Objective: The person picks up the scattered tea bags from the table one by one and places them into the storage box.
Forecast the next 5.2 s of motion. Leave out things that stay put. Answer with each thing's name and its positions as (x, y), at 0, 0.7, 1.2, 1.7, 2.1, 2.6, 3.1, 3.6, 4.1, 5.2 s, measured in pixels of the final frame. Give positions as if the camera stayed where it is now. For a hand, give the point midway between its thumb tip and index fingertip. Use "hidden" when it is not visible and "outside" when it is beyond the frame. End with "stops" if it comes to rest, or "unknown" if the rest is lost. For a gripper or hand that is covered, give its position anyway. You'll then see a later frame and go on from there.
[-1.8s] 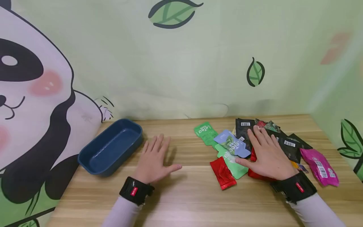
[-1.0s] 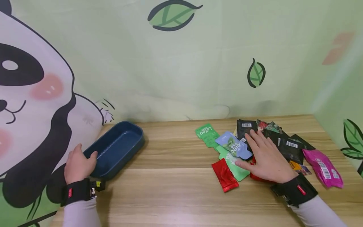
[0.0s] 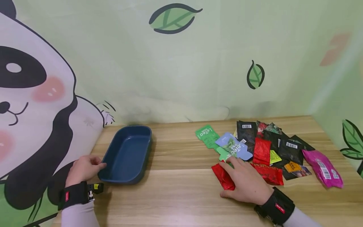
dark blue storage box: (126, 154) (157, 160) (166, 159) (187, 171) (197, 180) (213, 190) stops
red tea packet: (223, 176) (225, 176) (226, 176) (232, 170) (233, 158) (223, 158) (217, 164) (216, 166) (215, 164) (214, 173)
left hand: (108, 162) (135, 168) (151, 138) (169, 148) (178, 152) (189, 161) (189, 161) (188, 167) stops
right hand: (214, 174) (218, 172) (222, 175) (228, 168) (227, 155) (216, 155) (210, 161) (209, 162) (208, 160) (249, 140)

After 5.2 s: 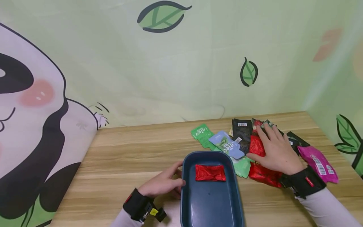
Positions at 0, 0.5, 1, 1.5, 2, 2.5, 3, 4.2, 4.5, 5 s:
red tea packet: (265, 175) (265, 175) (265, 175) (265, 175) (259, 169) (255, 170) (227, 170) (212, 191) stops
right hand: (245, 139) (243, 140) (245, 143) (245, 143) (248, 165) (245, 167) (219, 167) (226, 146) (234, 143) (240, 143)

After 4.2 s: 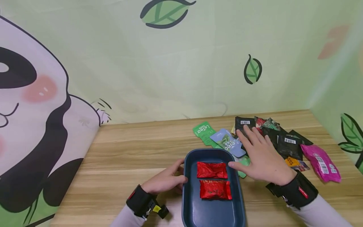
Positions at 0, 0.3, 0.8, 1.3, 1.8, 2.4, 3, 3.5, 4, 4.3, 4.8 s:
red tea packet: (256, 146) (256, 146) (256, 146) (254, 146) (255, 147) (236, 170) (219, 211) (214, 212) stops
right hand: (228, 144) (237, 141) (242, 142) (244, 143) (247, 144) (222, 166) (206, 206) (204, 204) (211, 183) (219, 164) (219, 134)

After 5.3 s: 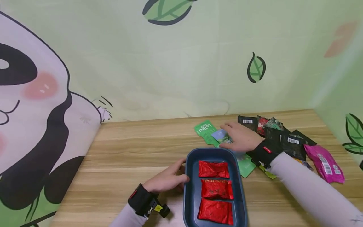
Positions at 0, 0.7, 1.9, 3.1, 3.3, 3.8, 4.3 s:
light blue LeTea pouch: (223, 137) (222, 137) (221, 143) (209, 164) (212, 173) stops
right hand: (215, 134) (217, 136) (214, 141) (200, 163) (202, 160) (208, 139) (208, 131)

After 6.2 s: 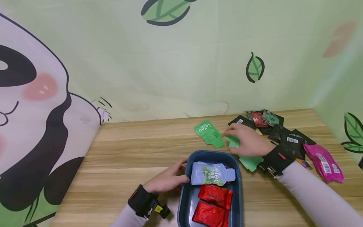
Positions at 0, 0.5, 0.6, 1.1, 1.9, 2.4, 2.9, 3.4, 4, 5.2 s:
light green LeTea pouch: (245, 155) (252, 156) (253, 156) (249, 153) (241, 147) (215, 172) (207, 178) (207, 180) (211, 189) (211, 189)
right hand: (221, 139) (225, 137) (228, 140) (237, 150) (231, 146) (208, 168) (200, 175) (199, 176) (200, 153) (202, 135)

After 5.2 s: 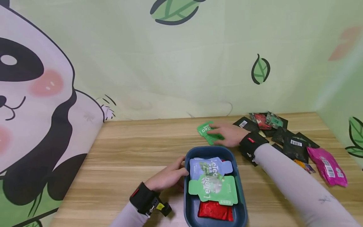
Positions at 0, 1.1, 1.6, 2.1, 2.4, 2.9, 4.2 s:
green LeTea pouch: (210, 132) (217, 136) (218, 133) (223, 138) (221, 159) (215, 190) (214, 206)
right hand: (206, 136) (214, 138) (214, 135) (218, 140) (217, 160) (210, 189) (225, 165)

